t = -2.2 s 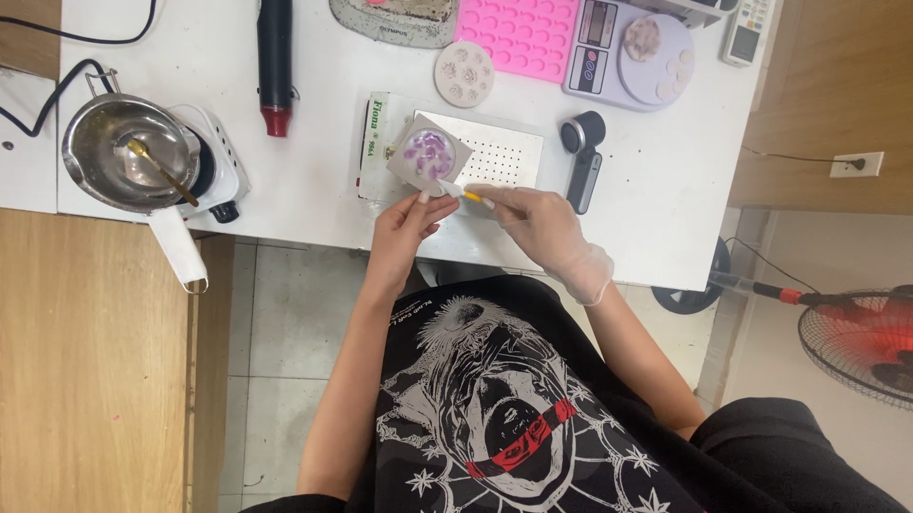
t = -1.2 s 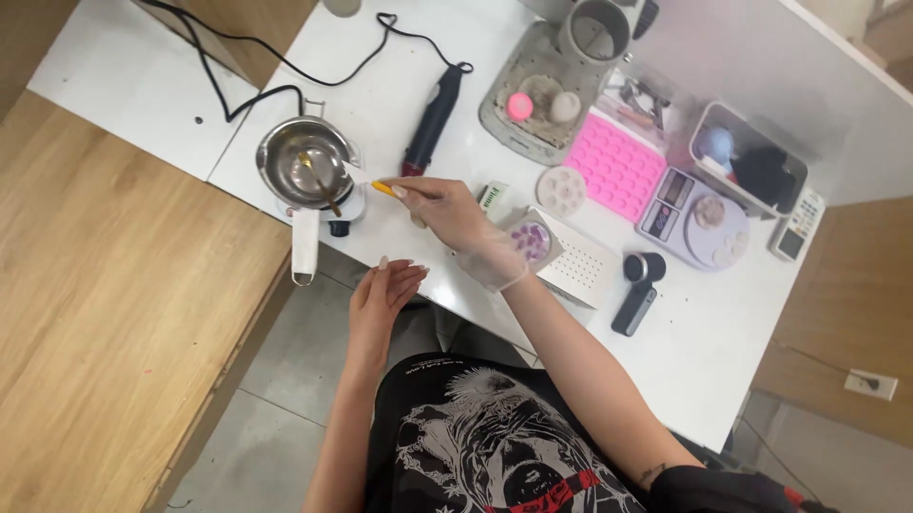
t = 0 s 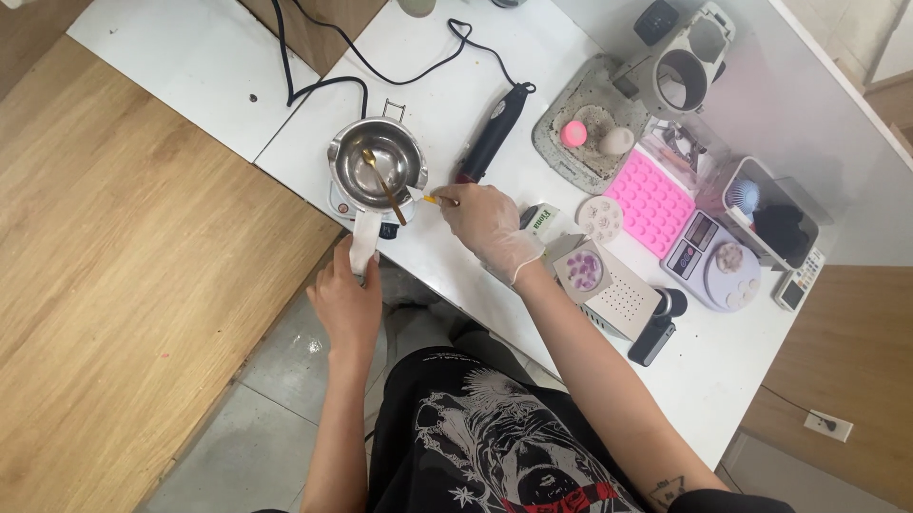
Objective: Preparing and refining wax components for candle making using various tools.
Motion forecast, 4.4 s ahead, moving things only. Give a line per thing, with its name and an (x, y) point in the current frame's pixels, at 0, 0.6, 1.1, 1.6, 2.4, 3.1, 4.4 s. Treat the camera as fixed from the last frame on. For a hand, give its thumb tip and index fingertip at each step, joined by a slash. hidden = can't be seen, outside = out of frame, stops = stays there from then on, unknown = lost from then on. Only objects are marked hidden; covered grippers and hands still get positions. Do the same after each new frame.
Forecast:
yellow-handled spatula: (431, 200) (535, 266) (671, 305) (639, 311) (595, 303) (585, 300) (585, 300)
left hand: (372, 260)/(351, 238) (370, 259)/(347, 237) (430, 248)/(412, 227) (550, 253)/(539, 252) (542, 276)/(533, 281) stops
right hand: (447, 204)/(436, 198) (546, 285)/(541, 259) (679, 323)/(675, 306) (654, 328)/(643, 308) (611, 319)/(604, 306) (601, 315)/(597, 314) (599, 314)/(596, 311)

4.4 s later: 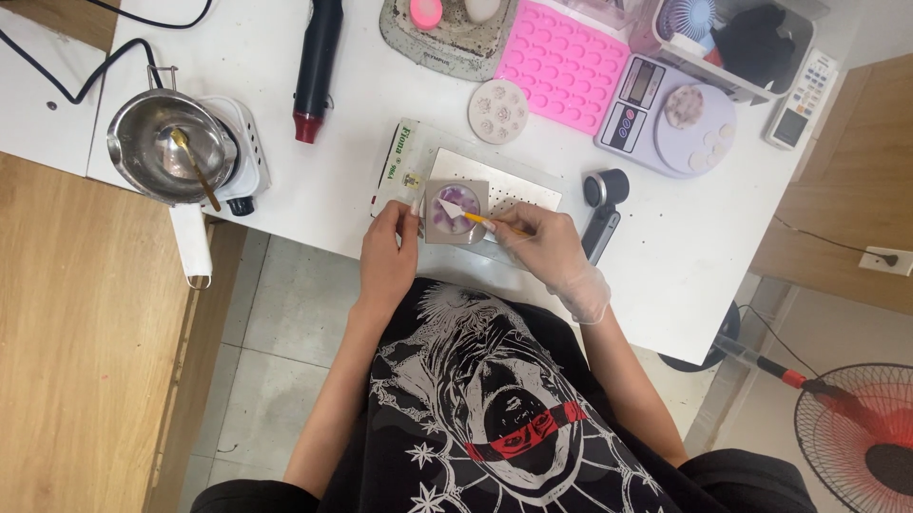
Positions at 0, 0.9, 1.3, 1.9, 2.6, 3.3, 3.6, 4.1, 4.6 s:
yellow-handled spatula: (474, 218) (470, 221) (470, 222) (425, 229) (278, 209) (390, 283) (588, 244) (585, 231) (525, 230)
grey square mold with purple wax: (455, 211) (454, 212) (456, 211) (467, 227) (467, 227) (467, 227) (467, 227) (463, 226) (457, 236)
left hand: (412, 212)/(412, 222) (412, 212)/(412, 222) (414, 211)/(412, 222) (352, 234)/(372, 246) (226, 292)/(223, 289) (212, 250)/(241, 245) (221, 237)/(234, 240) (442, 248)/(453, 252) (455, 263)/(459, 261)
right hand: (491, 229)/(494, 225) (489, 231)/(492, 228) (487, 231)/(492, 231) (450, 236)/(448, 230) (299, 220)/(289, 206) (411, 302)/(413, 286) (588, 267)/(570, 274) (587, 250)/(567, 248) (545, 242)/(524, 225)

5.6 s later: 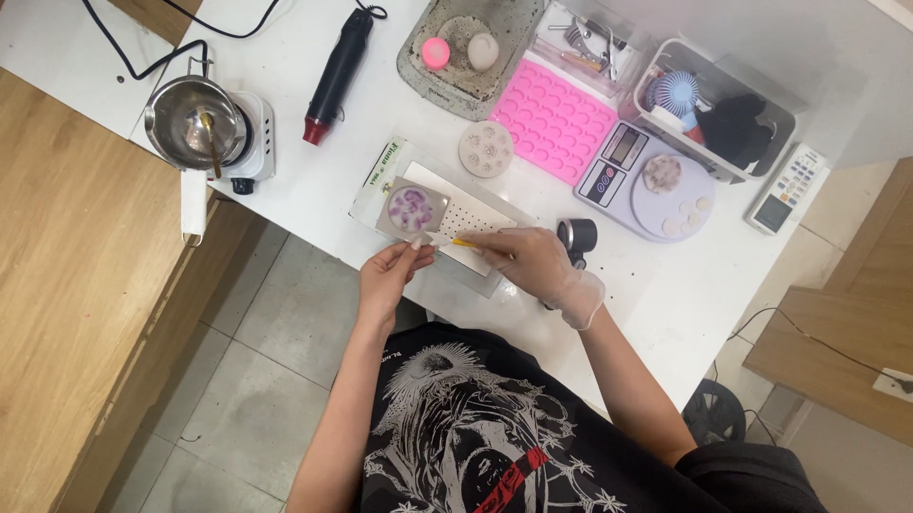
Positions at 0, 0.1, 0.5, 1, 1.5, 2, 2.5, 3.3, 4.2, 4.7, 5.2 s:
yellow-handled spatula: (462, 242) (471, 236) (519, 222) (540, 216) (560, 236) (530, 234) (548, 112) (587, 50) stops
grey square mold with purple wax: (411, 209) (414, 213) (417, 208) (445, 179) (477, 214) (457, 204) (458, 204) (458, 204) (458, 204) (466, 213) (464, 210)
black handheld mini fan: (576, 244) (576, 244) (576, 244) (576, 244) (576, 244) (576, 244) (576, 244) (576, 244) (593, 254) (535, 233) (514, 219)
left hand: (416, 244)/(426, 245) (416, 246)/(426, 249) (380, 223)/(391, 231) (399, 174)/(411, 184) (469, 168)/(465, 185) (483, 167)/(488, 152) (295, 281)/(296, 280) (336, 268)/(341, 260) (415, 215)/(424, 205) (460, 221)/(453, 151) (463, 247)/(465, 169)
right hand: (480, 256)/(461, 235) (485, 250)/(471, 226) (524, 239)/(518, 226) (541, 236)/(532, 220) (569, 258)/(537, 244) (537, 260)/(521, 247) (556, 134)/(565, 126) (621, 62)/(645, 35) (577, 263)/(587, 275) (520, 251)/(532, 232) (498, 235)/(511, 224)

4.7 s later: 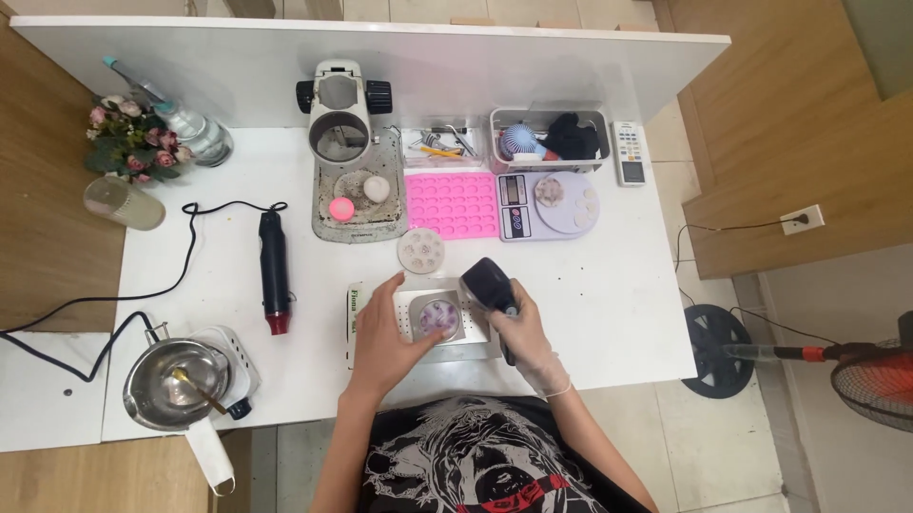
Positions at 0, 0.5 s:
black handheld mini fan: (494, 295) (471, 295)
left hand: (434, 325)/(393, 278) (447, 342)/(408, 284)
right hand: (490, 314)/(488, 294) (467, 314)/(469, 299)

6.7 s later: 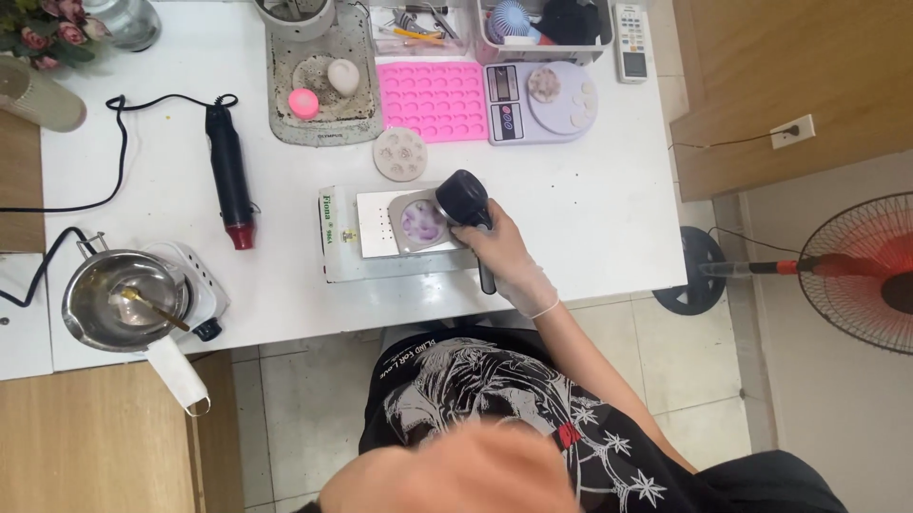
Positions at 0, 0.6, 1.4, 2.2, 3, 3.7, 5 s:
grey square mold with purple wax: (421, 221) (409, 222) (407, 217) stops

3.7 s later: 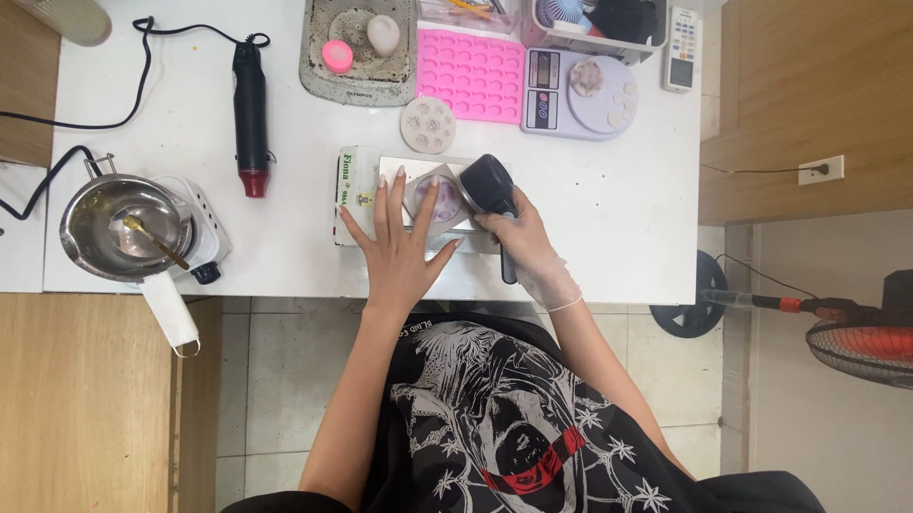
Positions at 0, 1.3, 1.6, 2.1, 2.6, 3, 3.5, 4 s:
left hand: (459, 241)/(438, 188) (445, 248)/(442, 205) (460, 249)/(435, 213) (456, 243)/(429, 214) (463, 246)/(441, 217) (464, 240)/(419, 174) (470, 235)/(408, 181) (462, 235)/(403, 191)

